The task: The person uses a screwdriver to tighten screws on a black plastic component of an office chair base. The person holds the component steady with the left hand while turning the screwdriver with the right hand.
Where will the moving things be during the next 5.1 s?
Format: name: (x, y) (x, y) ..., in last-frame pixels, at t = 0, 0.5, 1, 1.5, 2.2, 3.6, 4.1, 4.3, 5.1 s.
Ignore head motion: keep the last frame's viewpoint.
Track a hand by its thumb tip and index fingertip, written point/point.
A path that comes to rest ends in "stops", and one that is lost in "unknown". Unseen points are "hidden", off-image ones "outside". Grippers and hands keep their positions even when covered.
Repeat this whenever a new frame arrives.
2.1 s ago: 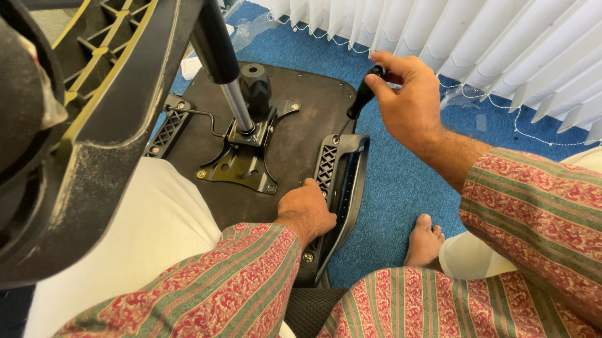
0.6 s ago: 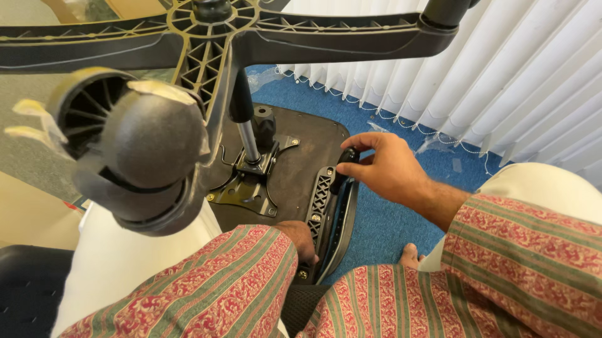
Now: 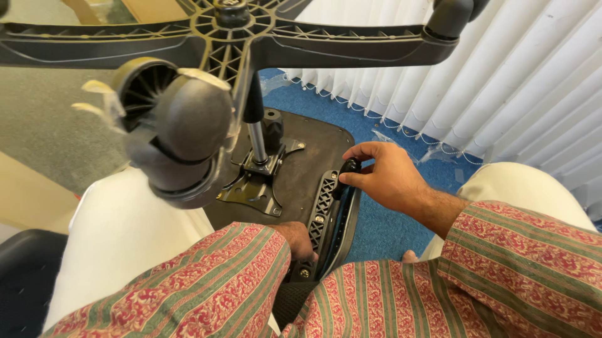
black-handled screwdriver: (340, 187) (335, 189) (346, 189) (346, 191) (340, 194) (333, 184) (324, 182) (327, 189) (341, 214)
left hand: (312, 266)/(294, 259) (313, 255)/(294, 250) (312, 250)/(294, 242) (312, 246)/(294, 245) (311, 250)/(297, 245) (318, 257)/(298, 244) stops
right hand: (344, 180)/(347, 161) (339, 185)/(341, 168) (359, 177)/(365, 168) (361, 180)/(366, 174) (353, 187)/(358, 176) (334, 170)/(347, 165) (322, 183)/(323, 170) (334, 188)/(331, 181) (334, 217)/(355, 227)

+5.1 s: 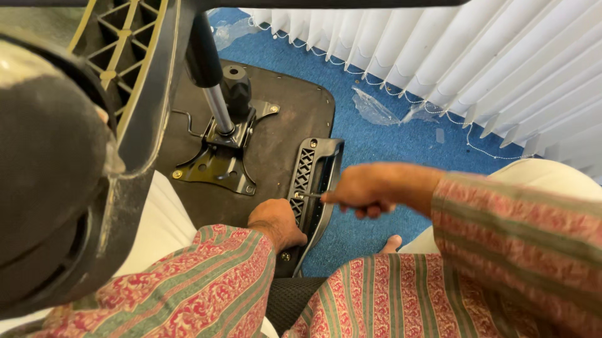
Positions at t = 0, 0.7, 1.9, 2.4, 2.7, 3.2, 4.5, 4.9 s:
black-handled screwdriver: (331, 198) (329, 181) (322, 182) (327, 178) (326, 179) hidden (326, 178) (321, 176)
right hand: (324, 201)/(348, 212) (330, 170)/(339, 181) (319, 174)/(331, 184) (332, 174)/(353, 170) (331, 179)/(345, 174) (316, 183)/(329, 181) (327, 174)/(348, 167) (329, 180)/(334, 174)

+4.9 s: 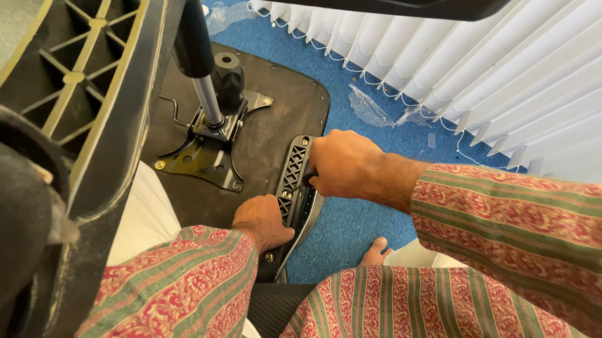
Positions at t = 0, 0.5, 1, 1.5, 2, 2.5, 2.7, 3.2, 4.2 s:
black-handled screwdriver: (310, 178) (321, 187) (318, 192) (317, 191) (313, 185) (319, 186) (320, 190) (315, 191) (313, 194)
left hand: (287, 231)/(270, 218) (289, 231)/(272, 224) (291, 231)/(269, 223) (289, 230)/(272, 215) (288, 230)/(269, 212) (289, 228)/(270, 212) (290, 228)/(270, 211) (290, 230)/(265, 204) (290, 242)/(268, 227)
right hand: (319, 182)/(324, 177) (330, 182)/(344, 193) (323, 190)/(323, 197) (311, 179)/(327, 196) (318, 186)/(330, 184) (328, 193)/(335, 190) (330, 183)/(343, 197) (310, 179)/(320, 198) (313, 187)/(327, 203)

